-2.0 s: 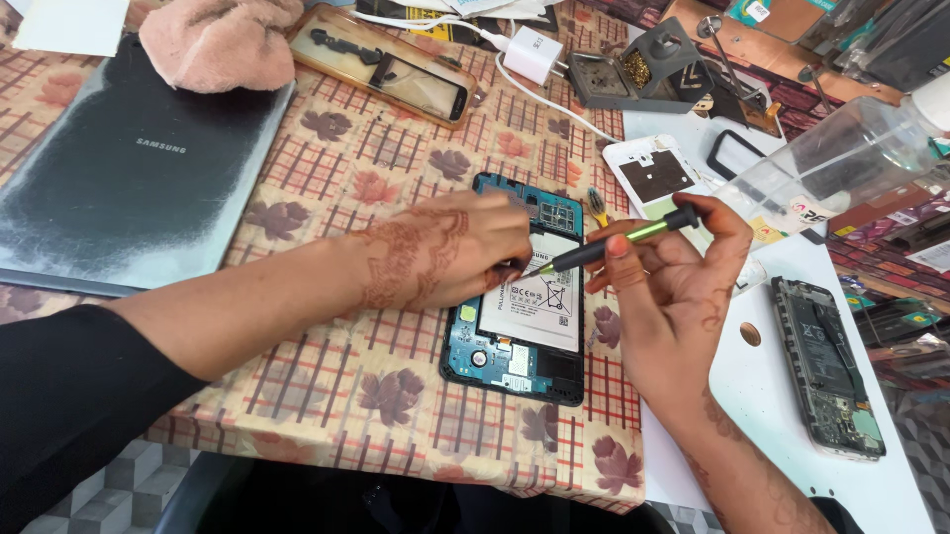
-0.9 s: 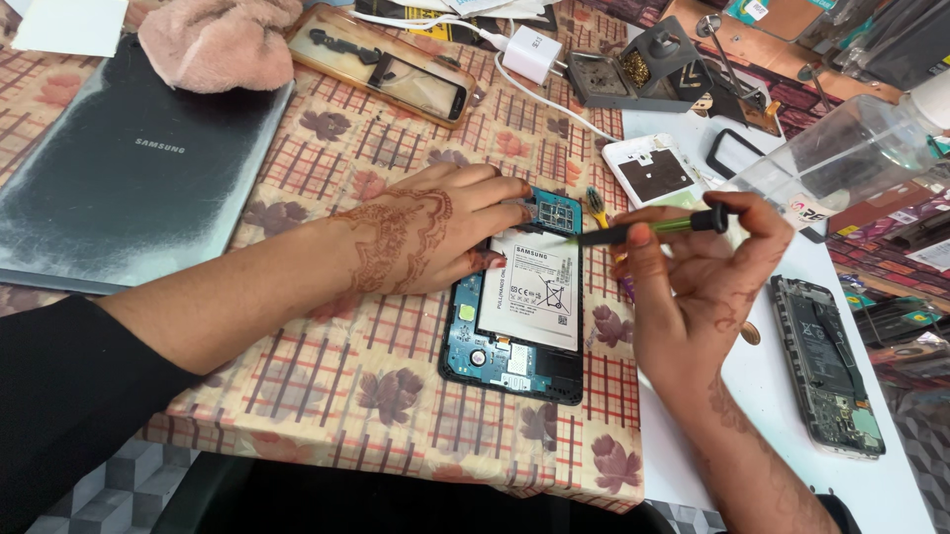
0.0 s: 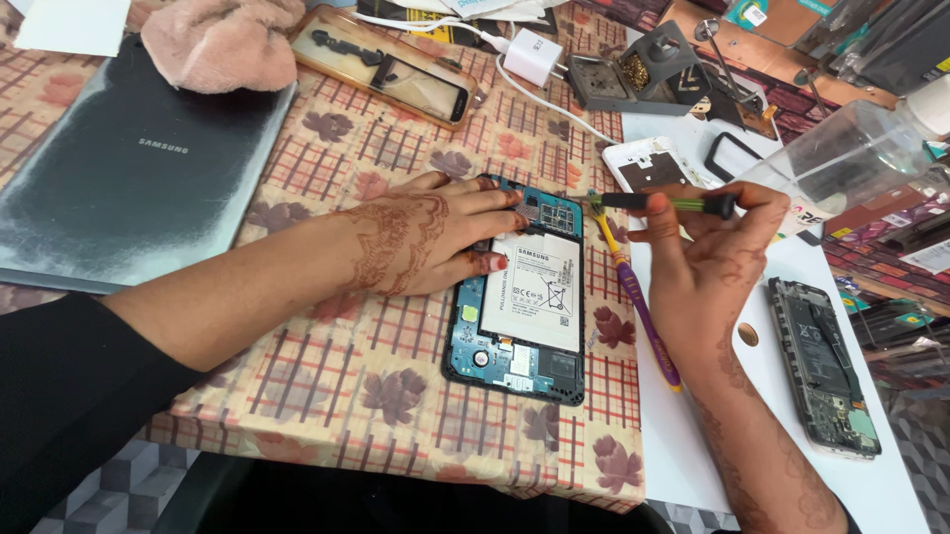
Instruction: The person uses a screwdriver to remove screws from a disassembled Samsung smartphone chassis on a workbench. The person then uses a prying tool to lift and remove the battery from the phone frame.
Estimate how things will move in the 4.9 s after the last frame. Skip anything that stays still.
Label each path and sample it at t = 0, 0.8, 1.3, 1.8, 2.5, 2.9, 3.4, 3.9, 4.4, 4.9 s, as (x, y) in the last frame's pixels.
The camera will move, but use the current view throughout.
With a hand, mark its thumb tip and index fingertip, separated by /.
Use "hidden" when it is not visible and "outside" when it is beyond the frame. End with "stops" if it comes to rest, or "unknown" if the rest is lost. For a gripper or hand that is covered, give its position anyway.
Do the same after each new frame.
green and black screwdriver: (658, 203) (648, 203) (657, 205) (645, 211) (643, 211) (642, 213) (638, 210) (642, 206) (641, 205) (631, 179)
opened Samsung device chassis with white battery: (520, 291) (514, 312) stops
left hand: (492, 268)/(516, 226) (481, 310)/(499, 256) (477, 295)/(483, 252) (468, 287)/(488, 251) (472, 287)/(493, 248) (477, 267)/(493, 251) (454, 250)/(504, 234) (455, 239)/(520, 210) (503, 217)/(487, 216) (492, 200)/(538, 196)
right hand: (662, 201)/(714, 201) (652, 216)/(686, 194) (645, 218)/(708, 185) (632, 220)/(688, 188) (632, 221)/(687, 190) (631, 221)/(685, 192) (622, 223)/(686, 184) (624, 220)/(692, 168) (621, 221)/(693, 160) (614, 199)/(670, 119)

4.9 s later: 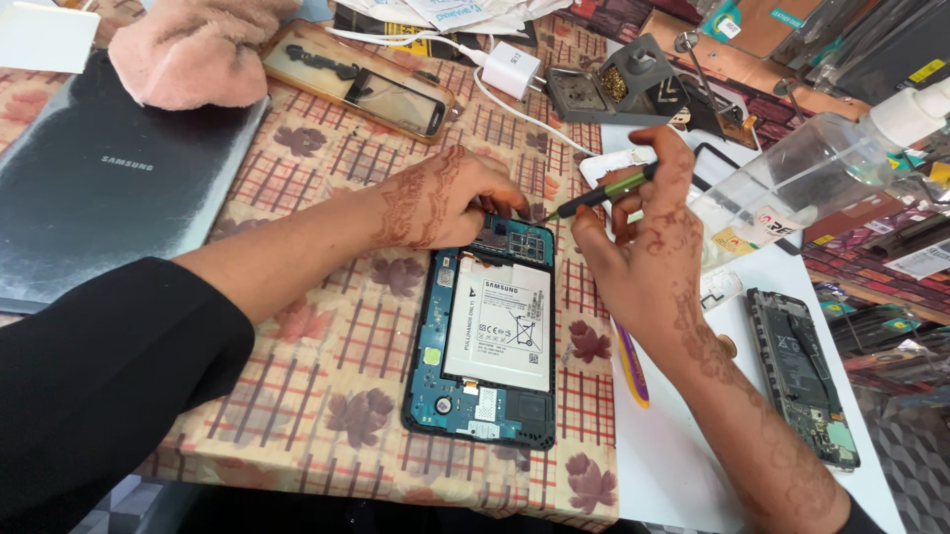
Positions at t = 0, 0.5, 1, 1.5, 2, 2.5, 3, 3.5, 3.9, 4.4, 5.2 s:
green and black screwdriver: (604, 193) (622, 178) (607, 169) (603, 170) (602, 172) (601, 172) (573, 168) (582, 169) (568, 163) stops
left hand: (470, 214)/(516, 209) (479, 239)/(510, 232) (486, 258)/(506, 230) (486, 248)/(495, 233) (481, 247)/(498, 235) (478, 241)/(491, 237) (482, 244)/(499, 236) (500, 268)/(490, 241) (500, 263)/(494, 238) (481, 261)/(483, 242) (472, 273)/(489, 239)
right hand: (588, 213)/(640, 134) (600, 184)/(687, 118) (578, 181)/(660, 115) (570, 184)/(651, 113) (572, 182)/(654, 114) (573, 185)/(652, 115) (553, 187)/(613, 111) (575, 178)/(632, 127) (558, 181)/(609, 115) (549, 183)/(619, 114) (557, 186)/(616, 116)

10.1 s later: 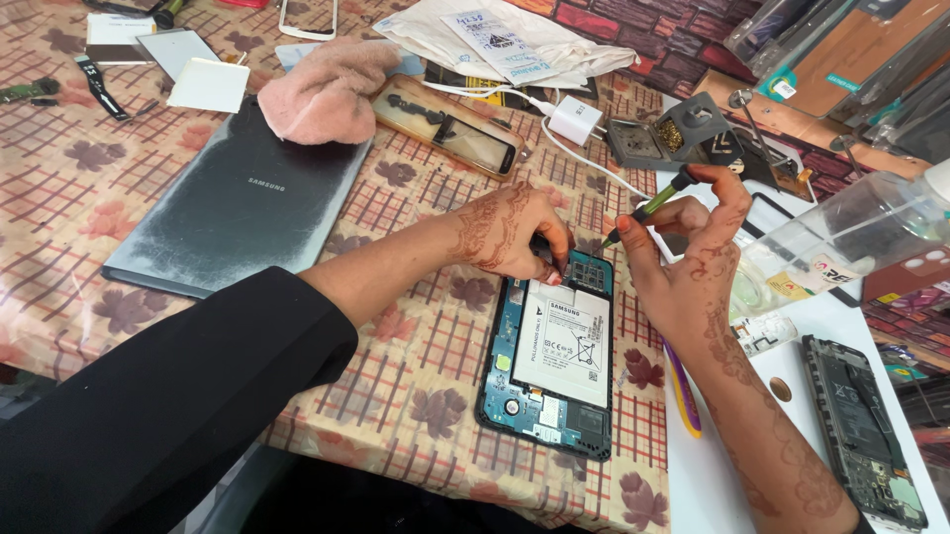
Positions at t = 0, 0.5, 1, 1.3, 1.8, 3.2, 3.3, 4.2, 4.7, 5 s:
left hand: (551, 285)/(554, 271) (552, 285)/(556, 269) (551, 287)/(557, 270) (553, 287)/(557, 269) (553, 287)/(557, 270) (572, 305)/(585, 270) (568, 302)/(586, 266) (580, 309)/(598, 277) (581, 306)/(601, 277) (588, 299)/(598, 268)
right hand: (625, 220)/(696, 173) (640, 219)/(697, 169) (627, 218)/(685, 170) (643, 213)/(688, 170) (649, 210)/(688, 173) (643, 214)/(696, 171) (636, 215)/(696, 171) (623, 217)/(690, 169) (622, 221)/(702, 172) (645, 214)/(707, 169)

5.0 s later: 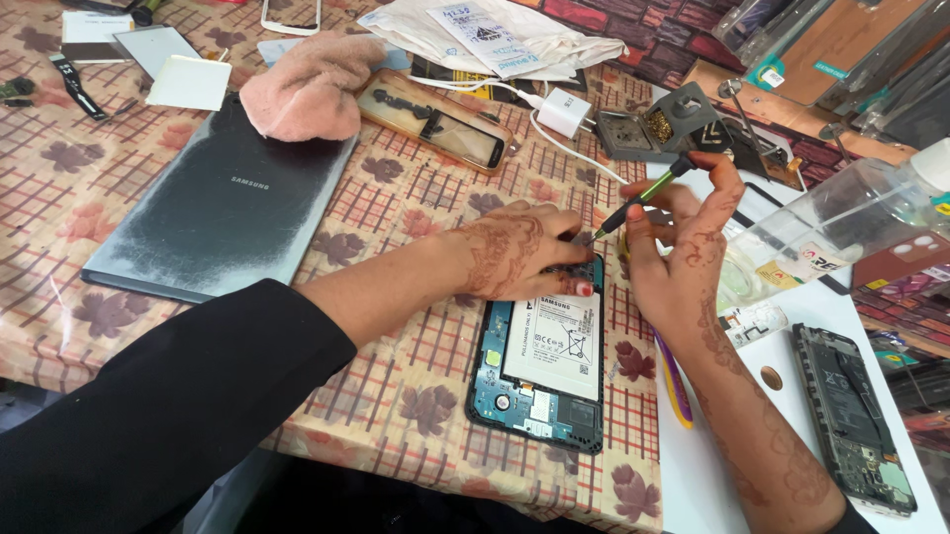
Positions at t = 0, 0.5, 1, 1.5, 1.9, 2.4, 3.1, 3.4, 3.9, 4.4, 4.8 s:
green and black screwdriver: (638, 202) (639, 205) (673, 209) (630, 256) (646, 249) (622, 253) (692, 228) (684, 236) (708, 245) (717, 251) (721, 250)
opened Samsung device chassis with white battery: (540, 340) (540, 340) (540, 340) (540, 340) (545, 338) (593, 342) (573, 330) (566, 313) (561, 303) stops
left hand: (579, 293)/(588, 263) (578, 274)/(566, 259) (559, 247)/(562, 239) (478, 306)/(542, 249) (476, 308)/(541, 246) (521, 360)/(596, 208) (543, 374)/(611, 211) (543, 364)/(599, 201) (530, 339)/(568, 208) (544, 217)/(566, 158) (482, 169)/(468, 146)
right hand: (634, 207)/(694, 161) (624, 208)/(697, 167) (661, 204)/(724, 154) (606, 257)/(629, 217) (608, 245)/(637, 218) (609, 265)/(601, 218) (692, 194)/(670, 204) (684, 218)/(677, 204) (722, 232)/(749, 186) (680, 296)/(768, 193) (678, 295)/(768, 194)

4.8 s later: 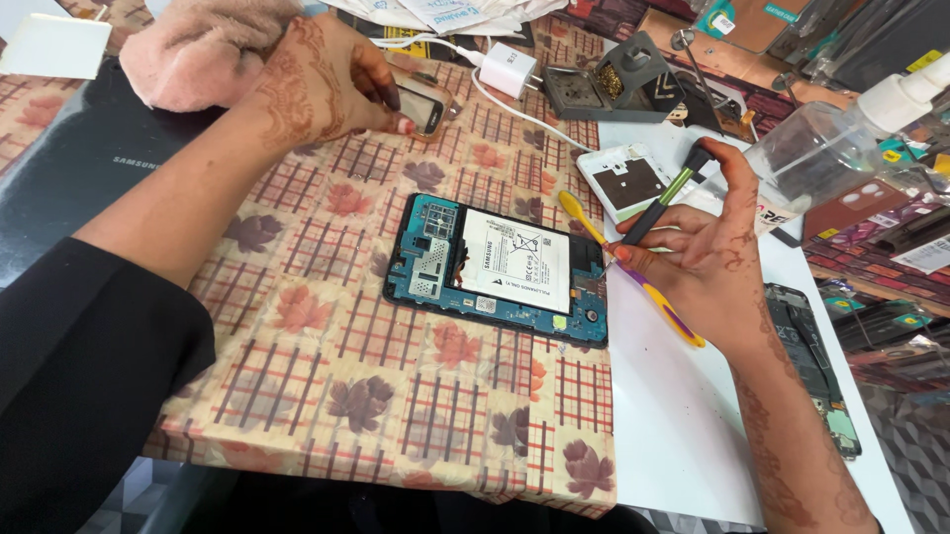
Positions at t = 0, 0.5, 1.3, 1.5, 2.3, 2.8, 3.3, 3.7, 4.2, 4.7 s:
green and black screwdriver: (659, 206) (669, 210) (659, 219) (659, 219) (668, 222) (671, 224) (674, 227) (666, 224) (657, 220) (668, 228)
left hand: (407, 131)/(391, 106) (498, 283)/(513, 230) (481, 291)/(497, 229) (472, 291)/(496, 229) (462, 289)/(499, 228) (480, 254)/(497, 229) (469, 256)/(498, 225) (466, 264)/(491, 230) stops
right hand: (619, 255)/(703, 144) (626, 248)/(718, 143) (628, 248)/(702, 162) (650, 241)/(714, 168) (670, 231)/(727, 175) (674, 231)/(729, 177) (678, 214)/(738, 184) (659, 225)/(726, 181) (647, 234)/(718, 167) (663, 227)/(736, 181)

